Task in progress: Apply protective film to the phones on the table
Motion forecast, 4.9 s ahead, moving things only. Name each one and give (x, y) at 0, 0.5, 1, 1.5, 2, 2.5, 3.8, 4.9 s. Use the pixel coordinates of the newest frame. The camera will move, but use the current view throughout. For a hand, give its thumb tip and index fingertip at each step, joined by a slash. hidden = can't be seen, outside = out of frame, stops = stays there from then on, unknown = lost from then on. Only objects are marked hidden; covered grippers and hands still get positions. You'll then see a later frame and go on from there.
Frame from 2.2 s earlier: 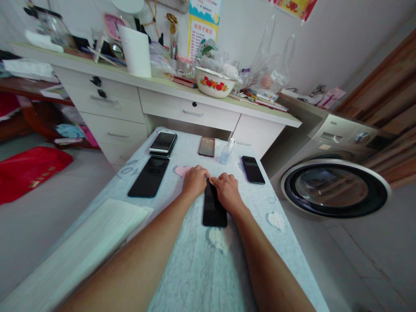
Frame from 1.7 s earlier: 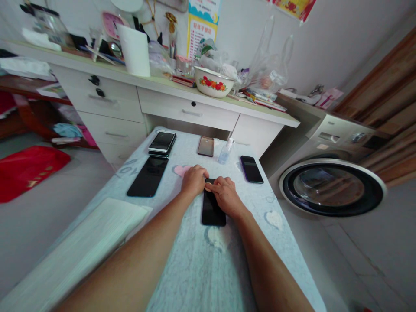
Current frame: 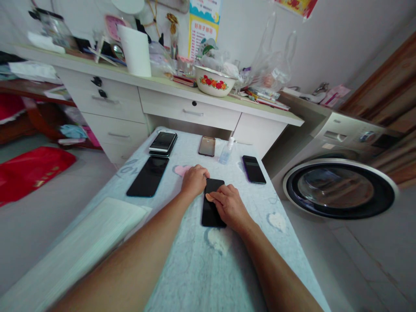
small orange cleaning cloth: (209, 197) (211, 194) (211, 196) (210, 197) (219, 188) (219, 195) (220, 198) (221, 189)
right hand: (212, 199)/(208, 198) (214, 196)/(211, 198) (214, 199)/(209, 198) (220, 202)/(209, 197) (227, 194)/(218, 188) (227, 200)/(215, 194) (225, 201)/(216, 200) (225, 191)/(219, 189)

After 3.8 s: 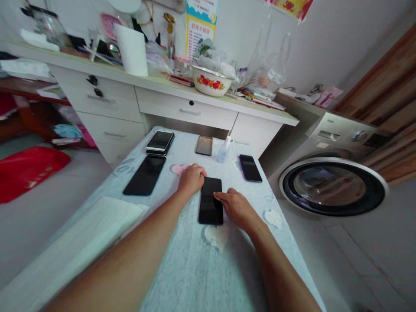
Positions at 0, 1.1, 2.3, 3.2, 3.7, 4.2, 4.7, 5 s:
small orange cleaning cloth: (216, 196) (218, 187) (215, 187) (213, 180) (211, 179) (218, 180) stops
right hand: (222, 198)/(213, 198) (221, 189)/(216, 188) (219, 190)/(213, 187) (214, 180)/(211, 179) (213, 180)/(209, 180) (219, 181)/(216, 180) stops

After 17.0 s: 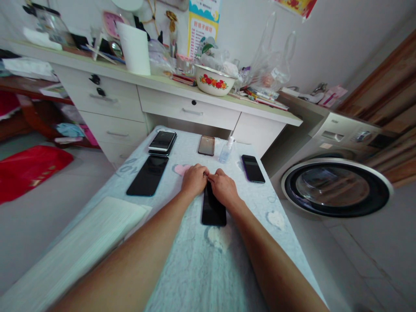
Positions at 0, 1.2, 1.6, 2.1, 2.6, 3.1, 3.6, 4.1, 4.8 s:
small orange cleaning cloth: (210, 179) (207, 181) (206, 186) (207, 187) (207, 194) (207, 190) (206, 207) (218, 184) (216, 182)
right hand: (211, 179)/(208, 180) (208, 181)/(206, 182) (209, 186)/(206, 188) (209, 188)/(206, 190) (211, 196)/(207, 198) (211, 193)/(206, 194) (212, 206)/(203, 209) (220, 187)/(215, 185) (219, 185)/(215, 184)

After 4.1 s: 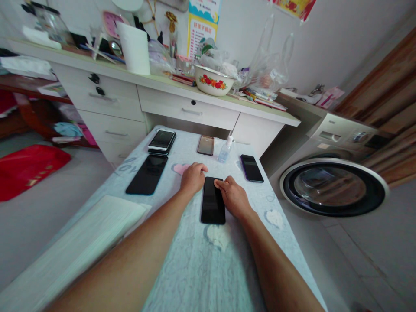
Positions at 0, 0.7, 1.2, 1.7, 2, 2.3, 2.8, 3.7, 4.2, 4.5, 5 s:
small orange cleaning cloth: (217, 183) (215, 181) (211, 182) (216, 179) (223, 181) (219, 184) (211, 191) (218, 186) (207, 200) (213, 190) (204, 202)
right hand: (219, 186)/(214, 184) (218, 184)/(214, 183) (216, 185)/(210, 184) (221, 182)/(215, 179) (226, 182)/(221, 180) (223, 187)/(217, 185) (216, 193)/(208, 190) (221, 188)/(215, 186) (213, 201)/(203, 201) (217, 192)/(210, 189) (210, 203)/(201, 204)

